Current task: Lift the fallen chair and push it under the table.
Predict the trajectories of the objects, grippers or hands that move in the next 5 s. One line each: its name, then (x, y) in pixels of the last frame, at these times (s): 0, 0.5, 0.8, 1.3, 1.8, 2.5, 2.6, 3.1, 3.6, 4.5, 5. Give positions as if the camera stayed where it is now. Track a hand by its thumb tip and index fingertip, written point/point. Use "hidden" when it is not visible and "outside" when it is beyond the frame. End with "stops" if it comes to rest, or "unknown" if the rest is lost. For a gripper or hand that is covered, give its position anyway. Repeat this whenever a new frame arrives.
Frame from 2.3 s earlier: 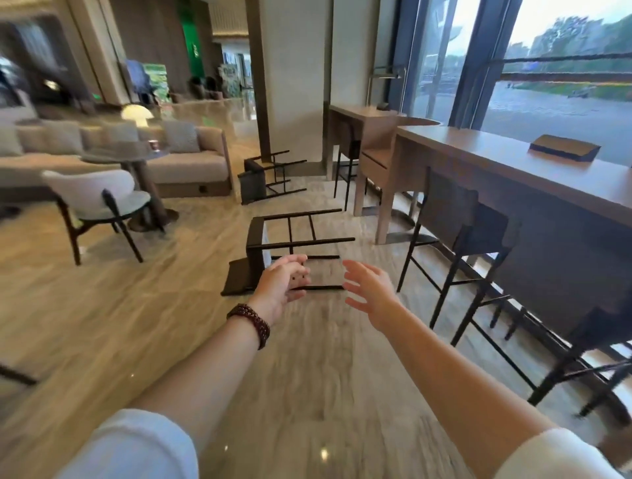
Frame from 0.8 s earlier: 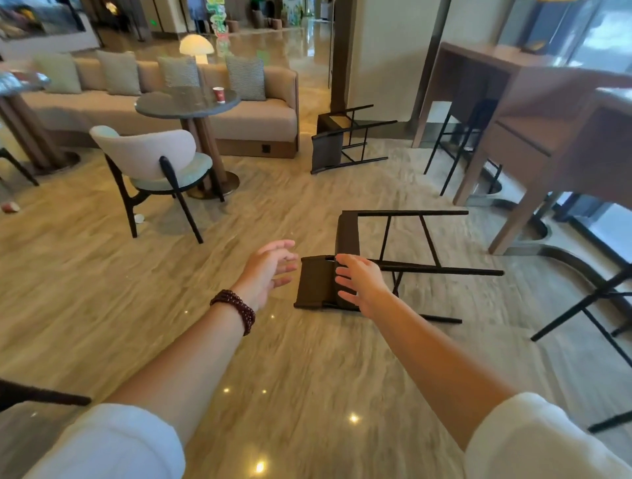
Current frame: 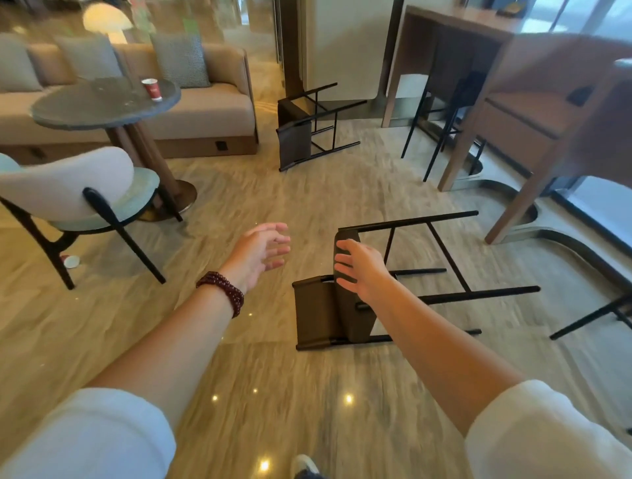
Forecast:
dark brown bar chair: (355, 308) (355, 308) (355, 308) (355, 308) (355, 308) (355, 308) (355, 308) (355, 308) (342, 285) (341, 272) (348, 228)
left hand: (282, 240)/(289, 229) (285, 211)/(293, 207) (271, 200)/(280, 197) (286, 192)/(293, 190) (290, 207)/(296, 207) (297, 283)/(303, 284) (299, 288)/(305, 290) (299, 307)/(298, 306) (300, 312)/(299, 315) (298, 297)/(300, 302) (300, 259)/(305, 262)
right hand: (339, 246)/(339, 245) (315, 214)/(318, 217) (300, 209)/(305, 213) (311, 202)/(315, 208) (307, 221)/(311, 225) (309, 302)/(311, 302) (311, 309)/(312, 309) (309, 329)/(310, 330) (298, 331)/(299, 330) (295, 316)/(303, 297) (302, 275)/(309, 258)

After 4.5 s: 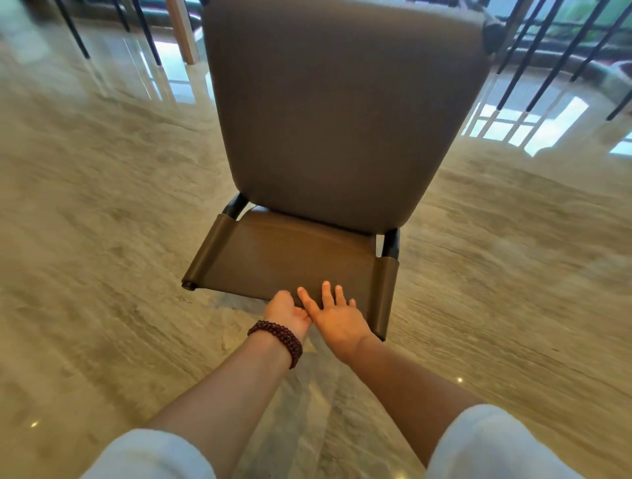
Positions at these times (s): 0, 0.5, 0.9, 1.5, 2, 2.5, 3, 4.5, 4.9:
dark brown bar chair: (336, 138) outside hidden outside outside outside outside outside outside
left hand: (291, 297)/(294, 304) (308, 133)/(308, 149) outside outside outside outside outside outside outside
right hand: (335, 324)/(300, 284) (388, 155)/(316, 114) outside outside outside outside outside outside outside

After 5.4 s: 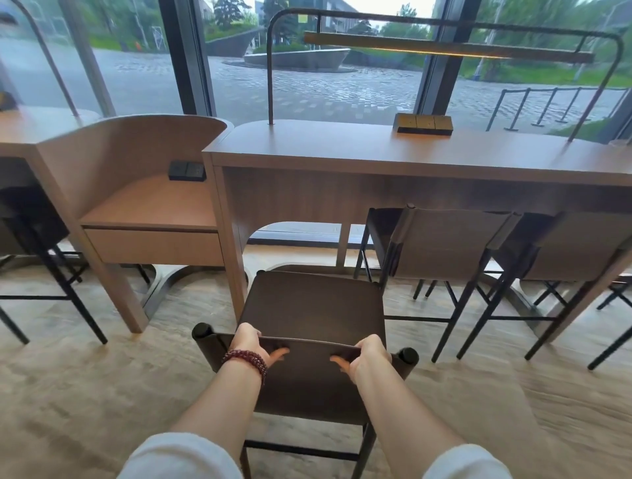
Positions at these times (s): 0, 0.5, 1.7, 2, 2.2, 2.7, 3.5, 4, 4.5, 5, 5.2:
dark brown bar chair: (308, 360) (312, 324) (304, 224) (306, 226) (306, 234) (305, 252) (315, 248) (317, 246) (310, 255) stops
left hand: (263, 335)/(263, 331) (277, 277)/(278, 283) (290, 188)/(283, 192) (298, 192)/(281, 196) (294, 193)/(282, 205) (282, 218)/(279, 220) (292, 225)/(289, 221) (294, 217)/(295, 223) (278, 231)/(280, 237) (102, 299)/(112, 293) outside
right hand: (352, 352)/(355, 347) (352, 300)/(355, 299) (333, 199)/(335, 200) (336, 204)/(339, 203) (337, 213)/(337, 213) (335, 229)/(340, 231) (355, 227)/(355, 222) (349, 214)/(350, 219) (320, 223)/(322, 231) (174, 266)/(178, 270) (52, 305)/(59, 308)

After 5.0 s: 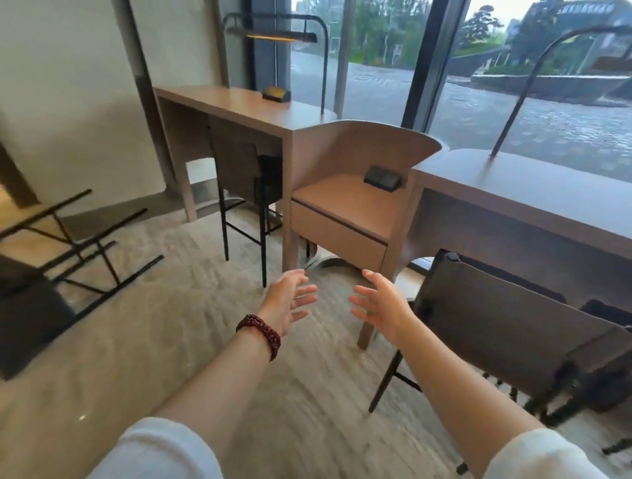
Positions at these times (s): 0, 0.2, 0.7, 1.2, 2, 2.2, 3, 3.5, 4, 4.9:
dark brown bar chair: (35, 301) (35, 301) (35, 301) (35, 301) (35, 301) (35, 301) (44, 286) (38, 278) (18, 248) (35, 211)
left hand: (303, 275)/(310, 273) (215, 276)/(222, 267) (2, 271)/(16, 262) outside outside outside outside outside outside outside
right hand: (363, 274)/(361, 277) (273, 263)/(274, 265) (82, 252)/(88, 256) outside outside outside outside outside outside outside

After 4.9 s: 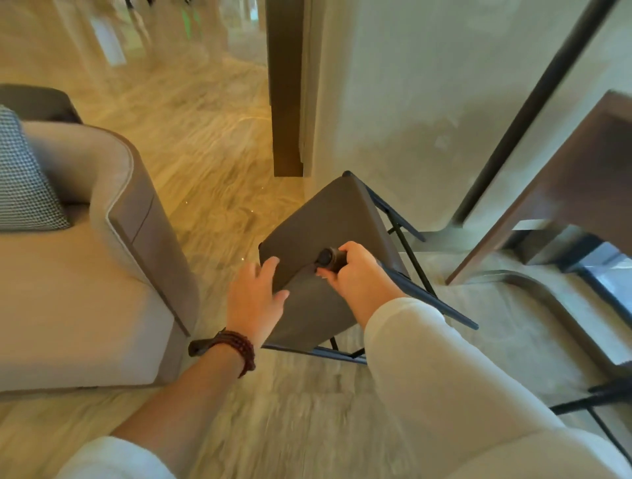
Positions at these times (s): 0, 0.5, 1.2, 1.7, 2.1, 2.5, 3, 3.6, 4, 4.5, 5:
dark brown bar chair: (321, 277) (371, 257) (469, 273) (531, 297) (567, 320) (573, 316) (574, 313) (573, 307) (566, 308) (584, 282) (622, 258)
left hand: (285, 287)/(274, 257) (329, 264)/(337, 248) (482, 249)/(466, 250) (539, 252)/(529, 255) (594, 266)/(589, 266) (592, 263)/(601, 267) (594, 269)/(615, 253) (590, 238)/(557, 252) (592, 233)/(577, 240) (615, 198)/(614, 193) outside
right hand: (330, 253)/(336, 259) (446, 212)/(441, 220) (630, 253)/(589, 267) outside outside outside outside outside outside outside outside

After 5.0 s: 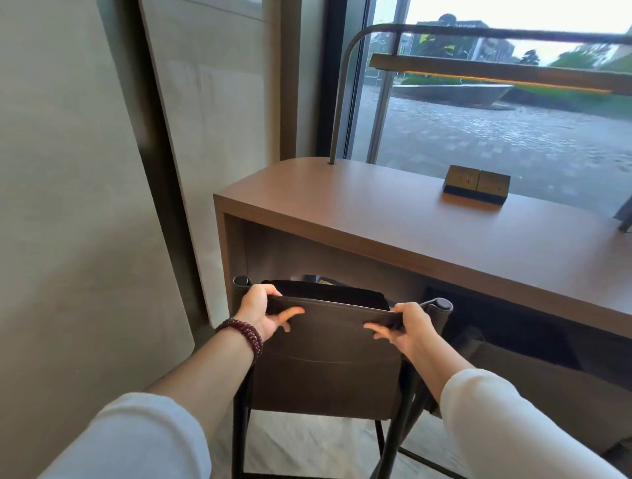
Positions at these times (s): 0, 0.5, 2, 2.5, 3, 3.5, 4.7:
dark brown bar chair: (326, 351) (324, 324) (318, 320) (322, 320) (328, 317) stops
dark brown bar chair: (553, 390) (553, 390) (553, 390) (553, 390) (553, 390) (553, 390) (528, 391)
left hand: (284, 297)/(281, 292) (280, 277)/(280, 274) (279, 281)/(279, 275) (287, 277)/(284, 277) (358, 309)/(359, 326) (498, 355)/(482, 361) (498, 353)/(484, 344)
right hand: (388, 315)/(390, 308) (357, 313)/(362, 307) (357, 308)/(364, 312) (365, 304)/(367, 315) (412, 333)/(410, 341) (590, 375)/(585, 381) (594, 387)/(585, 382)

